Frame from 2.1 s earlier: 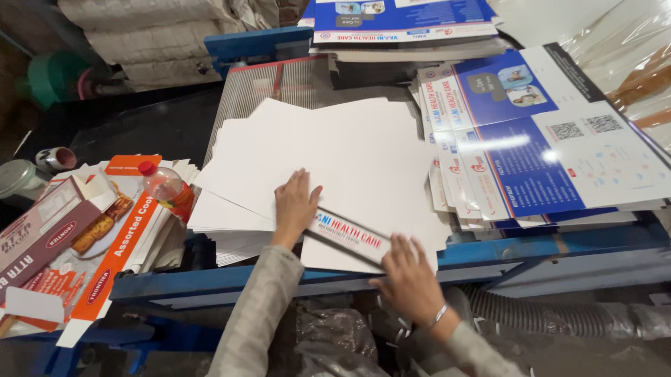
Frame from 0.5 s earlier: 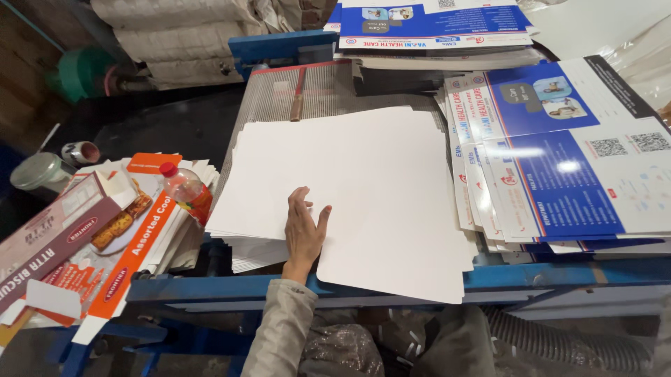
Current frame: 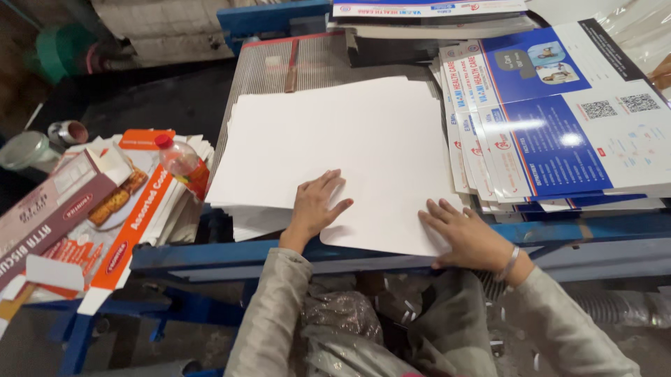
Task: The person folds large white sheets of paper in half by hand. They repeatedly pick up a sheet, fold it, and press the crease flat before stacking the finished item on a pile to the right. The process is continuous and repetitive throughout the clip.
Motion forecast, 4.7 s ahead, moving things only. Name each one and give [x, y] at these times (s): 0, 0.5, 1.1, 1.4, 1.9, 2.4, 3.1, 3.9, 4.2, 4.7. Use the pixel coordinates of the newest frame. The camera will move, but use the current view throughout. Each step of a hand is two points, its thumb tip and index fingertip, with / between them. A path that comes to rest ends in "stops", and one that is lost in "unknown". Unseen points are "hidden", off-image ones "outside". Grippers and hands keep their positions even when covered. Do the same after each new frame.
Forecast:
white folder sheet with printed flap: [333, 157] [342, 148] [337, 149] [340, 152] [338, 153] [337, 149] [345, 152] [344, 131] [344, 122] [344, 118]
left hand: [353, 203]/[342, 181] [349, 201]/[342, 190] [425, 189]/[416, 166] [365, 172]/[350, 155] [360, 176]/[345, 161] [437, 183]/[424, 161] [323, 204]/[322, 191] [349, 223]/[343, 210] [348, 226]/[331, 204] [371, 218]/[352, 183]
right hand: [434, 269]/[419, 211] [447, 190]/[449, 193] [437, 196]/[438, 189] [437, 200]/[436, 180] [414, 186]/[424, 163] [442, 188]/[453, 169] [453, 224]/[455, 217] [354, 215]/[356, 213] [354, 217]/[361, 204] [365, 200]/[362, 194]

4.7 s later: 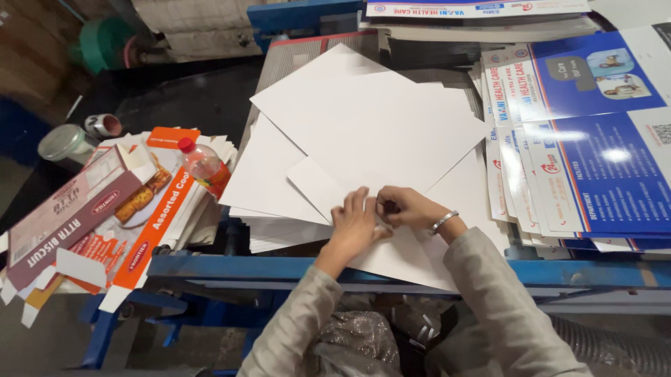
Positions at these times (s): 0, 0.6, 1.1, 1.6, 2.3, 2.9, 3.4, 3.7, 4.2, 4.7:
left hand: [392, 236]/[374, 198] [362, 263]/[361, 208] [402, 225]/[401, 216] [393, 224]/[394, 220] [393, 224]/[394, 222] [390, 223]/[390, 222] [395, 223]/[394, 221] stops
right hand: [387, 218]/[385, 211] [379, 241]/[378, 226] [417, 220]/[421, 210] [395, 220]/[394, 216] [395, 216]/[394, 213] [392, 222]/[397, 217] [397, 223]/[397, 219] [390, 227]/[398, 222] [466, 253]/[470, 244] [397, 224]/[399, 220]

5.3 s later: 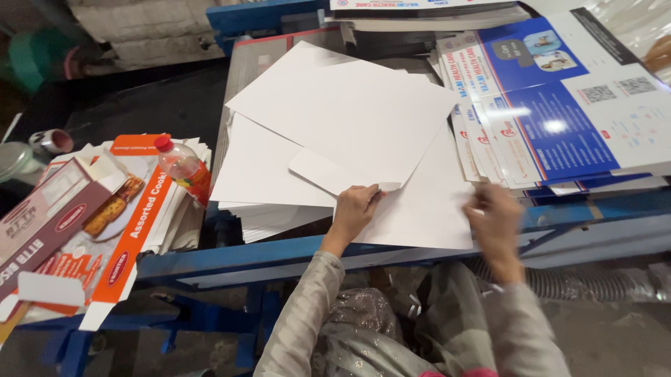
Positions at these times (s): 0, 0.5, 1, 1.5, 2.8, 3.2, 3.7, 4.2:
white folder sheet with printed flap: [346, 115] [344, 112] [341, 111] [342, 101] [402, 128] stops
left hand: [384, 194]/[379, 197] [386, 188]/[381, 190] [384, 189]/[379, 192] [387, 179]/[377, 165] [391, 189]/[373, 175] stops
right hand: [470, 201]/[476, 196] [420, 206]/[420, 200] [398, 187]/[400, 183] [407, 181]/[407, 176] [410, 284]/[405, 272] [410, 269]/[406, 265] [461, 321]/[463, 321] [435, 275]/[426, 267]

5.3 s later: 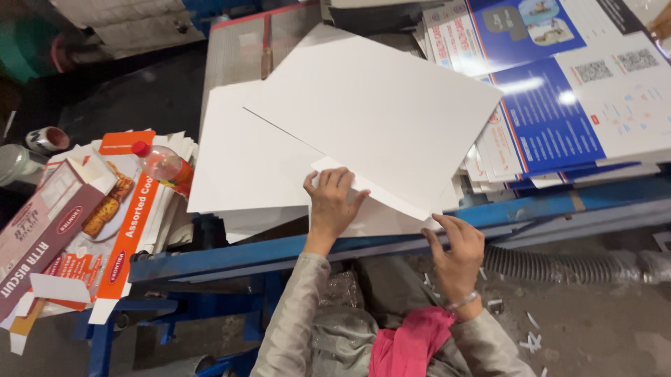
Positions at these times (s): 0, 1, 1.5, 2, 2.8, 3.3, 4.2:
white folder sheet with printed flap: [372, 115] [328, 146] [305, 152] [299, 147] [306, 165] [307, 157] [307, 170]
left hand: [371, 190]/[352, 177] [346, 204]/[344, 199] [324, 196]/[324, 173] [348, 176]/[337, 153] [375, 174]/[357, 160] [326, 161]/[306, 150] [374, 233]/[339, 194]
right hand: [427, 230]/[438, 218] [467, 207]/[471, 200] [420, 166]/[425, 166] [408, 160]/[401, 152] [376, 159]/[370, 136] [390, 156]/[381, 127] [399, 192]/[405, 166]

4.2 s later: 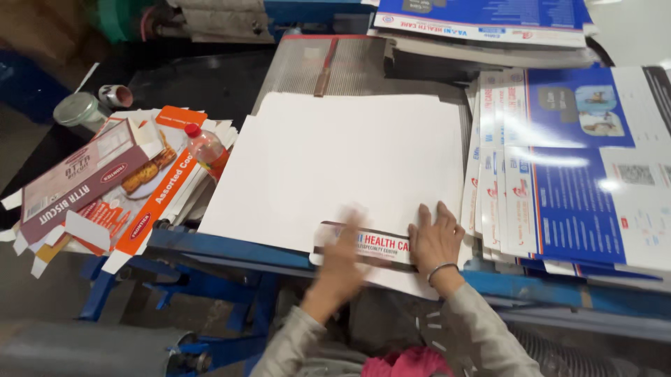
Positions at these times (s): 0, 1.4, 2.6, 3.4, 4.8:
white folder sheet with printed flap: [330, 183] [382, 202] hidden hidden hidden
white folder sheet with printed flap: hidden [389, 131] [389, 131] [350, 164] [366, 164]
left hand: [377, 261]/[354, 215] [397, 252]/[394, 244] [346, 265]/[360, 242] [372, 195]/[345, 170] [322, 193]/[301, 168]
right hand: [411, 229]/[424, 206] [527, 266]/[519, 258] [650, 253]/outside [441, 206]/[453, 197] [412, 242]/[404, 234]

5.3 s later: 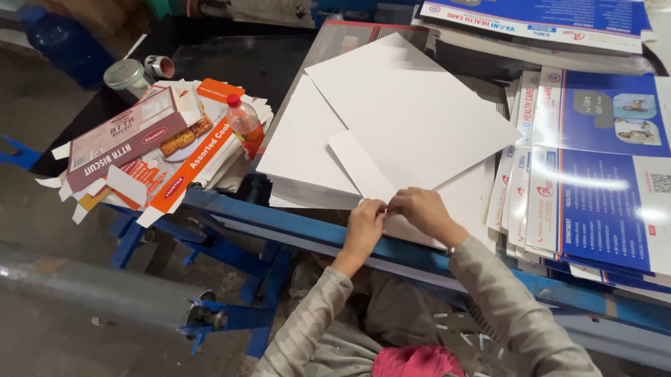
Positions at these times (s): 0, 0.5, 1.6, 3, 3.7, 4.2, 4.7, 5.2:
white folder sheet with printed flap: [409, 120] [406, 113] [396, 132] [391, 120] [394, 126] [400, 148] [376, 150] [376, 151]
left hand: [385, 211]/[385, 205] [383, 221]/[368, 196] [383, 217]/[385, 202] [376, 211]/[380, 205] [385, 214]/[386, 206] [434, 231]/[429, 229] [394, 180]/[386, 163] [392, 186]/[389, 165]
right hand: [393, 210]/[393, 210] [390, 216]/[397, 188] [397, 196]/[402, 197] [385, 208]/[381, 203] [530, 315]/[535, 301] [437, 233]/[440, 231] [476, 204]/[479, 207] [410, 192]/[413, 171]

